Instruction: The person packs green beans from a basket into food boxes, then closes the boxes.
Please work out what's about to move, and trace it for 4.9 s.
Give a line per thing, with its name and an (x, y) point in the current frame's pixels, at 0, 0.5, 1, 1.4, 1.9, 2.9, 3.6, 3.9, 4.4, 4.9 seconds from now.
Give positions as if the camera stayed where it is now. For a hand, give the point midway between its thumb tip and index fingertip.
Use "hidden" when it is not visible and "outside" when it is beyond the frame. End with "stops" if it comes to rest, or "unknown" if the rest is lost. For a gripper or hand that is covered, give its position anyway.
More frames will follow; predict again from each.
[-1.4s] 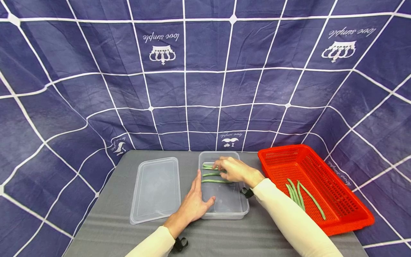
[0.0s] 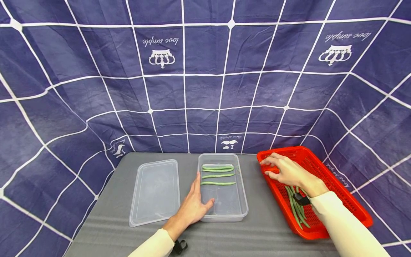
green bean: hidden hidden hidden (295, 200) (294, 192) (280, 172) (269, 168) (261, 168) (246, 167) (233, 167)
right hand: (264, 171) (284, 185) (289, 198) (285, 200) (282, 188) (277, 174) (266, 171) (258, 170) (244, 169) (230, 169)

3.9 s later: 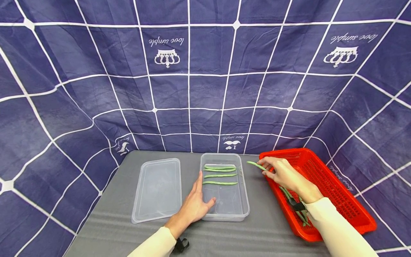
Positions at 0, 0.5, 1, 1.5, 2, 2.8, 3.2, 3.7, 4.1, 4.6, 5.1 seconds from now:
green bean: (263, 168) (248, 167) (235, 167) (225, 166) (221, 167) (219, 170) (220, 179) stops
right hand: (260, 171) (246, 169) (233, 169) (223, 167) (218, 168) (215, 171) (215, 172) (217, 171) (222, 170) (235, 170) (256, 173)

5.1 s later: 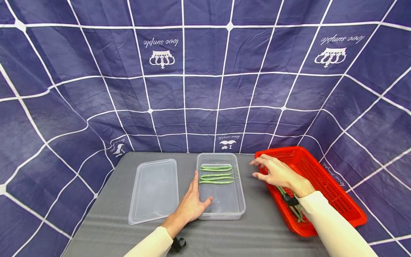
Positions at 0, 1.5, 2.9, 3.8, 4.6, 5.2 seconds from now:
green bean: hidden (289, 204) (284, 184) (275, 167) (247, 169) (228, 172)
right hand: (251, 172) (279, 196) (280, 181) (269, 163) (243, 169) (224, 174)

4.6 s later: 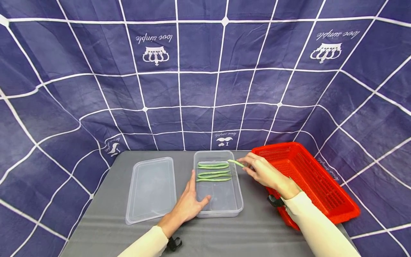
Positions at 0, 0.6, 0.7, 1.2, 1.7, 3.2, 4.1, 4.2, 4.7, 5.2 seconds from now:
green bean: (243, 166) (225, 169) (222, 169) (215, 172) (213, 176) (214, 190) stops
right hand: (240, 167) (221, 172) (219, 172) (210, 174) (205, 178) (215, 176) (256, 165) (262, 164) (284, 173) (296, 185)

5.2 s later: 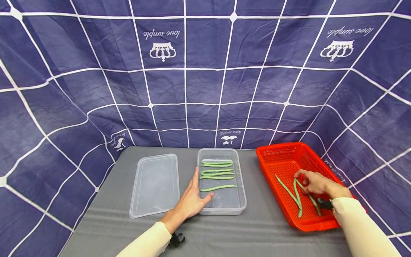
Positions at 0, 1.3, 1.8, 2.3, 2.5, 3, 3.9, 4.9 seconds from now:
green bean: (310, 195) (303, 178) (292, 168) (280, 163) (272, 162) (256, 161) (226, 164) (219, 170)
right hand: (302, 186) (300, 176) (287, 167) (275, 162) (268, 161) (251, 161) (223, 165) (213, 171)

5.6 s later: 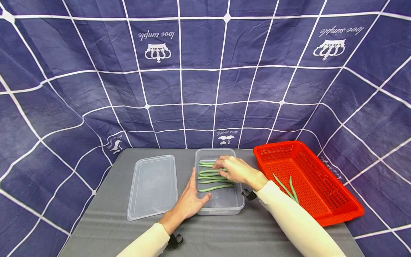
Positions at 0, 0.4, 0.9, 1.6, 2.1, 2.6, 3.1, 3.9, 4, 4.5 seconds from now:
green bean: (286, 189) (286, 189) (286, 189) (286, 189) (285, 189) (285, 190) (284, 188) (278, 172) (277, 170) (267, 165)
right hand: (214, 173) (226, 171) (247, 166) (272, 170) (278, 185) (281, 186) (281, 184) (275, 170) (273, 169) (264, 166)

